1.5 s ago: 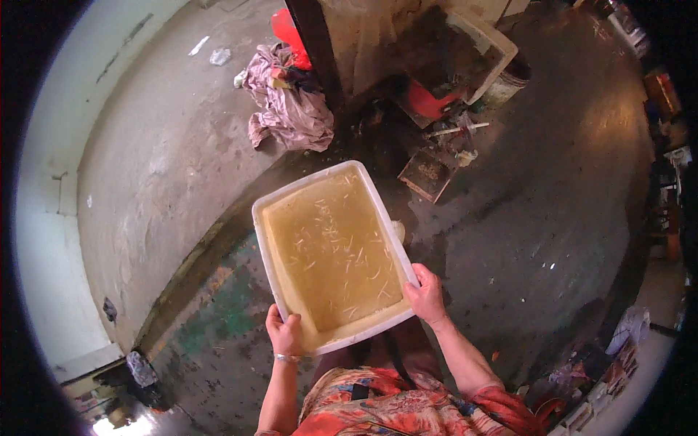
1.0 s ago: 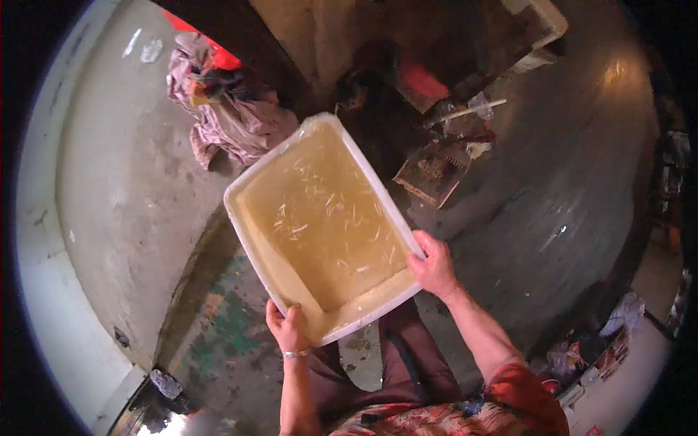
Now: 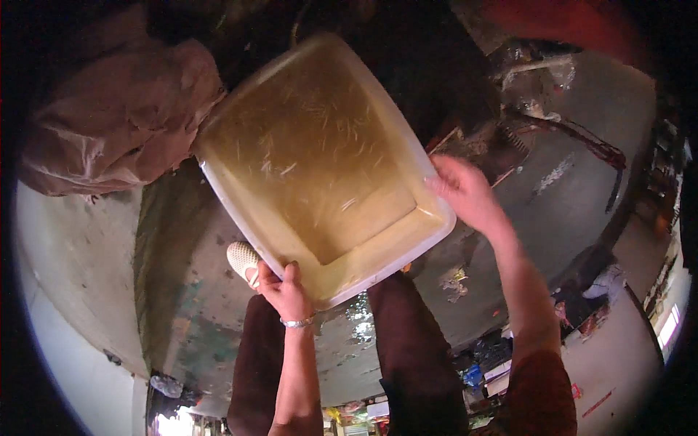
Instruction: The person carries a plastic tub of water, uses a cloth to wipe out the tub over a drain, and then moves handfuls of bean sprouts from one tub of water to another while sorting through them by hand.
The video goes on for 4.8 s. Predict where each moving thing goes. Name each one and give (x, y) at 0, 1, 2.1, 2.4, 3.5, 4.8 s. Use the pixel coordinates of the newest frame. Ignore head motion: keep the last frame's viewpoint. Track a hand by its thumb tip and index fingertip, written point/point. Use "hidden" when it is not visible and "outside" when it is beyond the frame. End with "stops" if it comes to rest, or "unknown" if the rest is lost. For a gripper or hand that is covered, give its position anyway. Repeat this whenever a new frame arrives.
white rectangular plastic tub: (325, 172) (318, 164) (323, 165) (317, 169) (315, 169) (309, 182)
dark purple-gray cloth: hidden hidden (550, 47) (539, 55) (590, 108) (317, 152)
left hand: (291, 265)/(281, 258) (297, 262)/(287, 250) (290, 267)/(275, 258) (288, 268)/(273, 259) (294, 266)/(278, 255) (303, 252)/(303, 248)
right hand: (433, 176)/(434, 153) (379, 30)/outside (561, 50)/(558, 45) (554, 63)/(553, 60) (605, 128)/(604, 119) (341, 194)/(339, 157)

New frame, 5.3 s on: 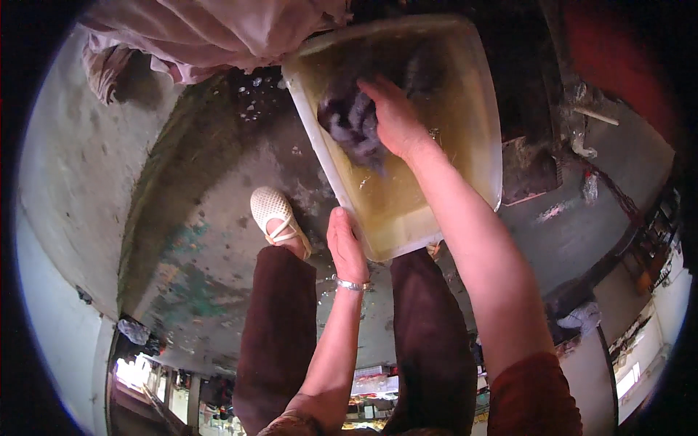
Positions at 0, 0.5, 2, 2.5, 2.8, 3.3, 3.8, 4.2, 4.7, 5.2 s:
white rectangular plastic tub: (398, 140) (408, 143) (419, 158) (415, 145) (412, 141) (408, 138) (404, 135) (410, 134) (407, 138) (405, 138)
dark purple-gray cloth: (358, 118) (364, 168) (465, 167) (476, 162) (462, 94) (485, 122) (452, 48) (343, 37) (393, 39) (375, 53)
left hand: (339, 210)/(354, 222) (302, 219)/(339, 193) (365, 209)/(373, 219) (382, 219)/(355, 196) (369, 222)/(341, 187) (373, 223)/(348, 188) (363, 223)/(345, 189) (372, 222)/(354, 189) (377, 226)/(357, 194) (375, 223)/(360, 192)
right hand: (353, 89)/(353, 79) (341, 223)/(339, 192) (488, 227)/(489, 222) (518, 206)/(514, 201) (494, 96)/(482, 84) (520, 178)/(511, 163) (486, 59)/(467, 44) (334, 25)/outside (430, 61)/(420, 36) (379, 59)/(394, 50)

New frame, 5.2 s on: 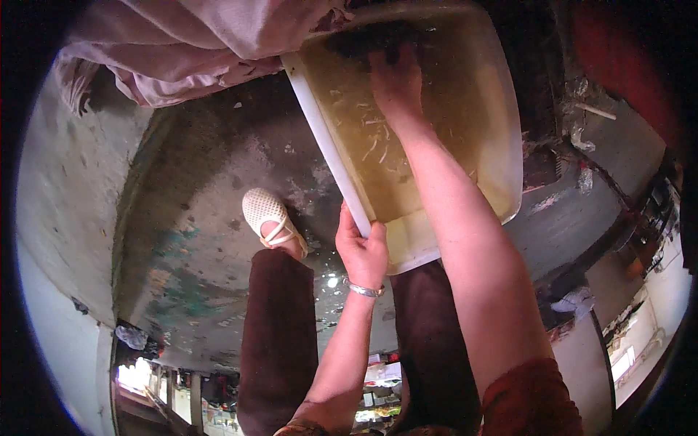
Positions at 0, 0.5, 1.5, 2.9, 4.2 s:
dark purple-gray cloth: (373, 41) (353, 79) (447, 85) (392, 74) (373, 152)
left hand: (376, 224)/(359, 191) (382, 224)/(363, 192) (379, 222)/(366, 193) (378, 225)/(368, 198) (383, 222)/(378, 202)
right hand: (379, 49)/(393, 39) (336, 115)/(336, 106) (417, 86)/(440, 72) (372, 117)/(384, 93) (381, 189)/(382, 179)

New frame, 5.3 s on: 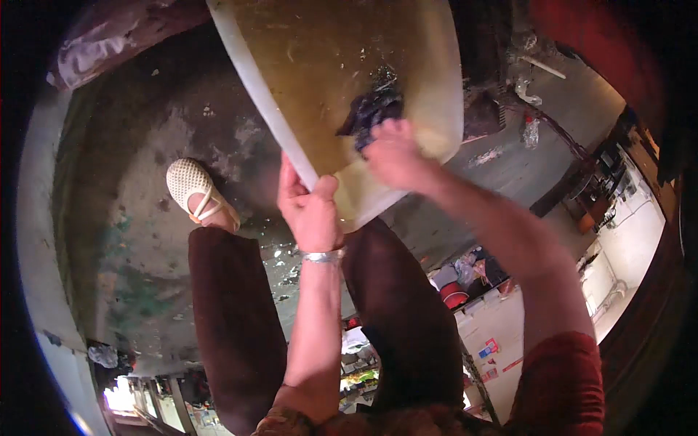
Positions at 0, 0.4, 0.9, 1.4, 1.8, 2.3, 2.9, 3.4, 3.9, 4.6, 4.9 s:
white rectangular plastic tub: (344, 87) (344, 88) (343, 94) (337, 97) (340, 94) (344, 102) (337, 97) (355, 80) (342, 108) (345, 118) (348, 114)
dark purple-gray cloth: (373, 113) (387, 99) (398, 79) outside outside (252, 27) (302, 112) (366, 142) (534, 54) hidden hidden
left hand: (330, 178)/(298, 141) (320, 180)/(300, 145) (324, 185)/(310, 151) (322, 186)/(308, 153) (320, 186)/(309, 152) (314, 182)/(306, 152) (308, 178)/(301, 152) (314, 182)/(298, 148) (285, 216)/(263, 176) (294, 224)/(268, 182) (300, 227)/(273, 181)
right hand: (379, 162)/(378, 158) (408, 144)/(406, 137) (409, 124)/(414, 98) outside (306, 22)/(321, 0) (247, 56)/(254, 46) (318, 158)/(313, 151) (381, 183)/(382, 165) (543, 83)/(527, 58) (459, 97)/(461, 77) (443, 102)/(445, 80)

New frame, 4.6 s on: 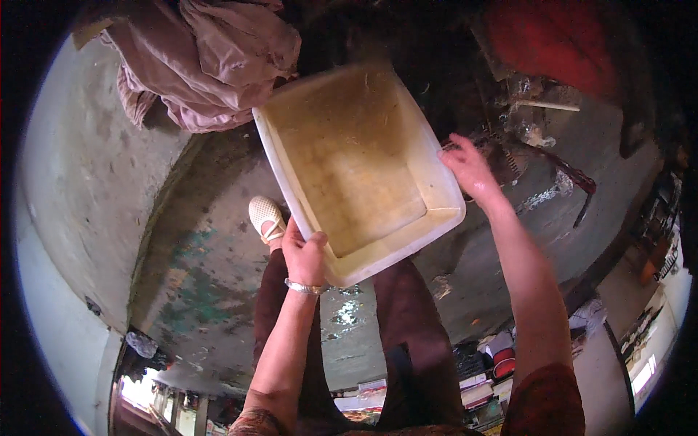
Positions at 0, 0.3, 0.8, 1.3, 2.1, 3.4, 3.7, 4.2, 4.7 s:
white rectangular plastic tub: (358, 172) (360, 170) (371, 170) (416, 161) outside outside outside outside outside
left hand: (321, 234)/(310, 208) (323, 234)/(312, 207) (329, 230)/(323, 202) (476, 262)/(372, 138) unknown
right hand: (443, 151)/(453, 135) (437, 157)/(441, 141) (451, 153)/(454, 139) (494, 144)/(487, 132) (450, 278)/(434, 254) outside outside outside outside

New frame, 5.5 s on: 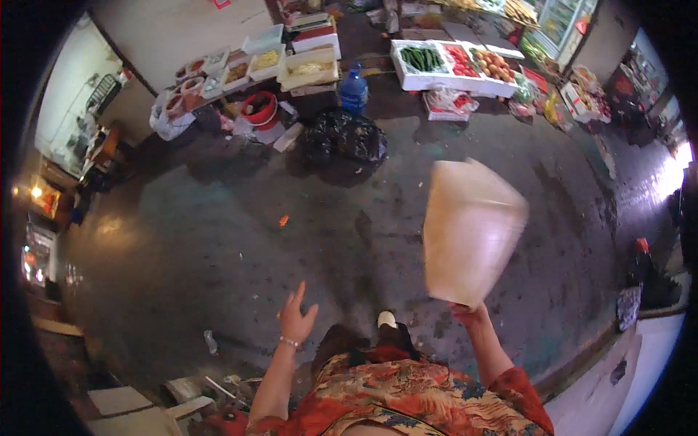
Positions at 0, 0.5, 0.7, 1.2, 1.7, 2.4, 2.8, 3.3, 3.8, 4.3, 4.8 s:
white rectangular plastic tub: (471, 231) (557, 228) (547, 230) (514, 151) (465, 83) (412, 41) (360, 40) (323, 54) (311, 63) stops
left hand: (317, 310)/(301, 286) (298, 313)/(301, 315) (293, 243)/(293, 241) (344, 219)/(343, 212) (356, 137)/(353, 138) (407, 57)/(405, 62) (367, 46)/(365, 48) (337, 53)/(333, 56) (339, 56)/(330, 60) (339, 59)/(332, 57) (338, 51)/(335, 53)
right hand: (459, 289)/(451, 285) (521, 254)/(516, 240) (516, 259)/(513, 253) (506, 187)/(500, 185) (485, 108)/(482, 109) (445, 37)/(446, 37) (406, 19)/(405, 23) (424, 36)/(423, 40) (427, 37)/(427, 40) (413, 34)/(413, 37) (397, 27)/(398, 30)

